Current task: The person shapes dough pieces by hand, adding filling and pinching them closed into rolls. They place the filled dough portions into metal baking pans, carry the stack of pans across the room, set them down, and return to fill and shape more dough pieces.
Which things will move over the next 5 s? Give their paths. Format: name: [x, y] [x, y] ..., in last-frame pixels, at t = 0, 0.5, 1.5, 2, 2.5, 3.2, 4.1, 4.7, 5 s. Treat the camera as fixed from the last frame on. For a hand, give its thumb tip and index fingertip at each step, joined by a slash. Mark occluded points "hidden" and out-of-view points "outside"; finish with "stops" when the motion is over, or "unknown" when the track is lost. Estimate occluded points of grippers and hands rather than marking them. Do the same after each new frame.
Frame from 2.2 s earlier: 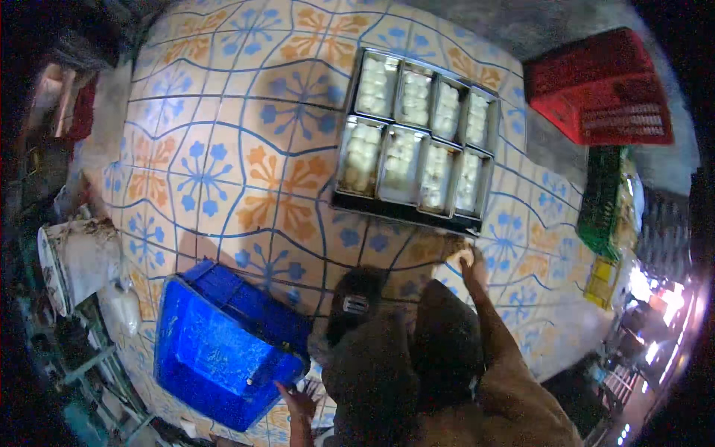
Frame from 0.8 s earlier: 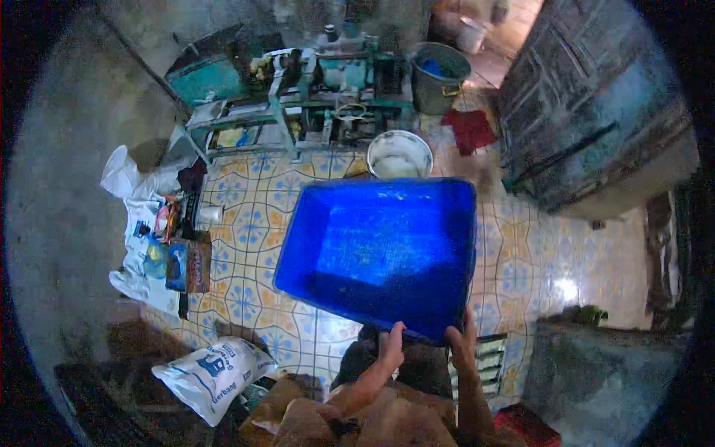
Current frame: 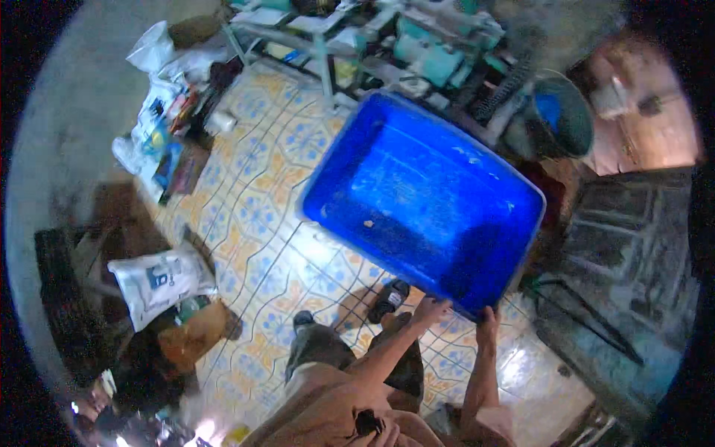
blue plastic crate: [425, 203] [474, 212] hidden hidden hidden [41, 223] hidden hidden hidden
left hand: [449, 303]/[444, 302] [341, 299]/[335, 300] [192, 256]/[203, 261] [126, 244]/[132, 249] [77, 212]/[79, 214] [65, 211]/[66, 212] [71, 262]/[73, 263] [78, 299]/[79, 300] [86, 319]/[87, 320]
right hand: [486, 306]/[489, 296] [523, 301]/[534, 290] [207, 99]/[213, 95] [181, 139]/[182, 139] [152, 145]/[155, 143] [71, 233]/[73, 235] [79, 292]/[81, 293] [85, 318]/[87, 319] [91, 336]/[93, 337]

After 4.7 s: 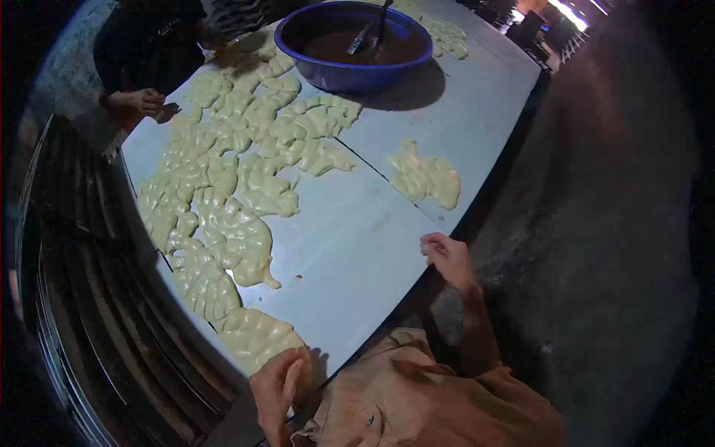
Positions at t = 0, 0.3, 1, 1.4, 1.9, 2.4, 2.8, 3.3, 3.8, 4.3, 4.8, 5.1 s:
pale dough piece: [445, 184] [445, 184] [450, 167] [447, 165] [449, 164] [465, 159] [466, 159] [468, 152] [469, 154] [474, 114] [454, 111] [445, 88]
left hand: [294, 363]/[291, 355] [344, 257]/[337, 252] [439, 152]/[439, 141] [440, 156]/[441, 149] [447, 151]/[444, 146] [447, 152]/[433, 136] [471, 157]/[460, 133] [471, 152]/[461, 135] [459, 163]/[458, 157] [485, 149]/[452, 123] [453, 108]/[427, 99] [463, 86]/[415, 74]
right hand: [423, 244]/[421, 237] [461, 159]/[459, 157] [460, 140]/[453, 137] [456, 150]/[453, 148] [454, 151]/[449, 150] [472, 139]/[469, 146] [472, 153]/[464, 148] [471, 148]/[464, 143] [471, 151]/[467, 148] [491, 108]/[474, 103] [456, 115]/[450, 108] [449, 74]/[441, 71]

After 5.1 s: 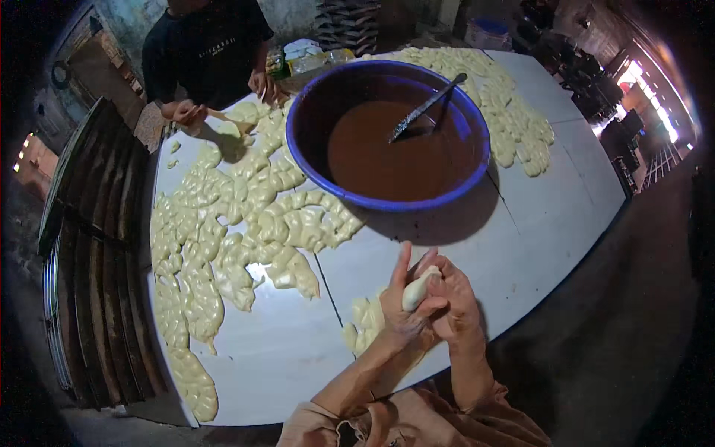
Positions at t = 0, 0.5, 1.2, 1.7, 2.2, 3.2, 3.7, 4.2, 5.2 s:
pale dough piece: [418, 289] [388, 192] [358, 238] [292, 302] [271, 328] [279, 351] [286, 348] stops
pale dough piece: hidden hidden hidden hidden hidden [407, 346] [407, 346] [426, 339] [437, 348]
left hand: [440, 302]/[399, 245] [354, 288]/[352, 273] [330, 258]/[351, 246] [268, 314]/[276, 303] [240, 326]/[249, 318] [264, 357]/[261, 341] [335, 349]/[331, 327] [407, 337]/[412, 333] [418, 359]/[428, 325]
right hand: [427, 279]/[426, 264] [384, 187]/[383, 182] [337, 214]/[338, 216] [279, 328]/[271, 305] [255, 349]/[249, 333] [273, 358]/[273, 343] [414, 346]/[421, 323] [421, 342]/[425, 332] [434, 361]/[437, 348]

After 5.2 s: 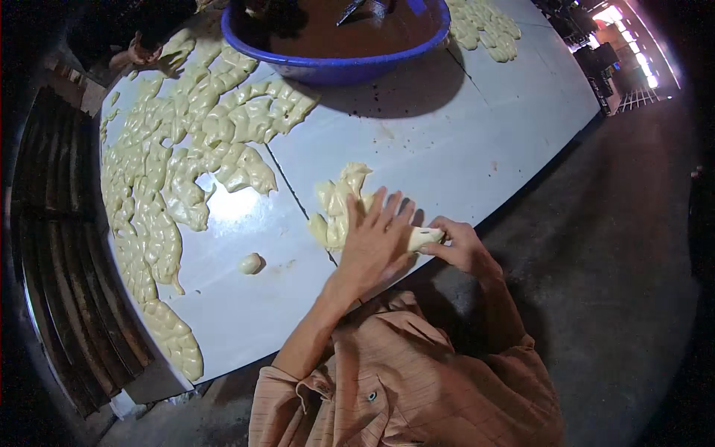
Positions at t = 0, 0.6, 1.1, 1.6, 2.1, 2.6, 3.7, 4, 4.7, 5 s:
pale dough piece: [425, 238] [449, 248] [425, 208] [410, 167] [331, 42] [309, 47] [226, 237] [221, 246] [233, 269] [238, 270]
left hand: [406, 250]/[410, 203] [414, 245]/[427, 227] [419, 213]/[410, 198] [436, 183]/[385, 99] [324, 157]/[316, 140] [304, 142]/[313, 133] [200, 232]/[212, 220] [199, 258]/[207, 241] [210, 286]/[185, 261] [235, 288]/[219, 268]
right hand: [425, 251]/[426, 235] [452, 254]/[448, 246] [427, 205]/[418, 190] [402, 157]/[398, 131] [321, 35]/[326, 37] [289, 19]/[291, 28] [218, 254]/[210, 236] [205, 256]/[201, 246] [229, 268]/[229, 256] [233, 271]/[232, 263]

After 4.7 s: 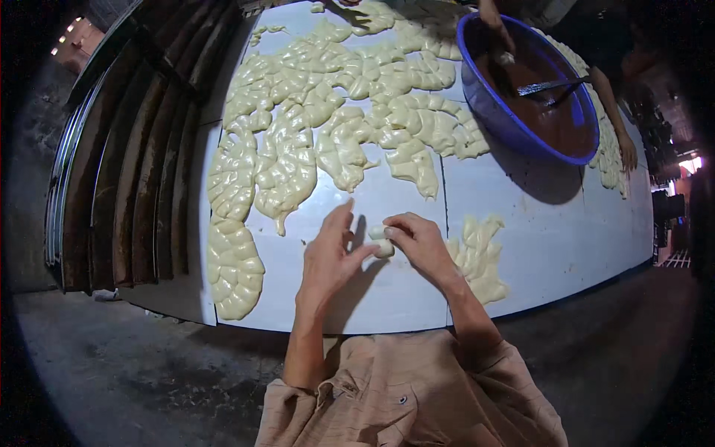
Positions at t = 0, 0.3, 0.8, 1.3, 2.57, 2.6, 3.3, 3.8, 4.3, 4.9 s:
pale dough piece: [379, 232] [378, 237] [371, 239] [364, 241] stops
small dough scrap: hidden [492, 219] [492, 219] [511, 217] [530, 215] stops
pale dough piece: hidden hidden hidden hidden [503, 253] [503, 253] [513, 252] [514, 259] [520, 252] [565, 222]
left hand: [372, 236]/[348, 199] [382, 250]/[377, 224] [416, 246]/[407, 206] [496, 229]/[494, 216] [492, 218]/[490, 185] [492, 216]/[489, 184] [489, 248]/[500, 237] [495, 246]/[497, 241] [504, 259]/[512, 231] [523, 264]/[524, 222]
right hand: [391, 230]/[389, 220] [385, 234]/[381, 227] [509, 217]/[512, 200] [518, 221]/[514, 209] [546, 221]/[561, 210] [539, 225]/[553, 210] [506, 254]/[506, 241] [517, 265]/[516, 254] [516, 256]/[513, 247] [574, 230]/[563, 214]

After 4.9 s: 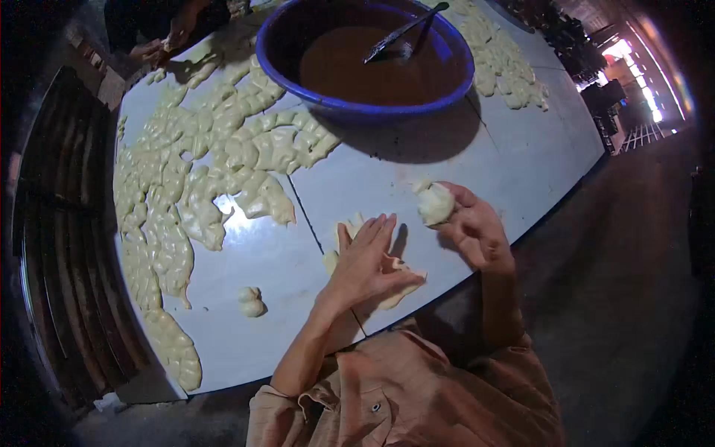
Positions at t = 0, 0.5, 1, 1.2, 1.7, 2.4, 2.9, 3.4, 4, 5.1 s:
pale dough piece: [435, 205] [413, 208] [396, 151] [375, 71] [359, 77] [269, 248] [254, 282] [260, 285] [252, 324] [260, 301]
left hand: [408, 267]/[394, 217] [398, 214]/[380, 188] [421, 185]/[369, 142] [353, 192]/[337, 173] [343, 199]/[340, 186] [261, 245]/[266, 233] [239, 263]/[247, 252] [249, 281]/[256, 268] [237, 309]/[246, 295] [273, 314]/[249, 283]
right hand: [455, 207]/[438, 188] [407, 212]/[414, 195] [413, 109]/[406, 105] [372, 65]/[372, 65] [346, 73]/[348, 81] [275, 262]/[268, 230] [251, 268]/[253, 265] [261, 290]/[257, 266] [262, 326]/[255, 310] [370, 287]/[376, 269]

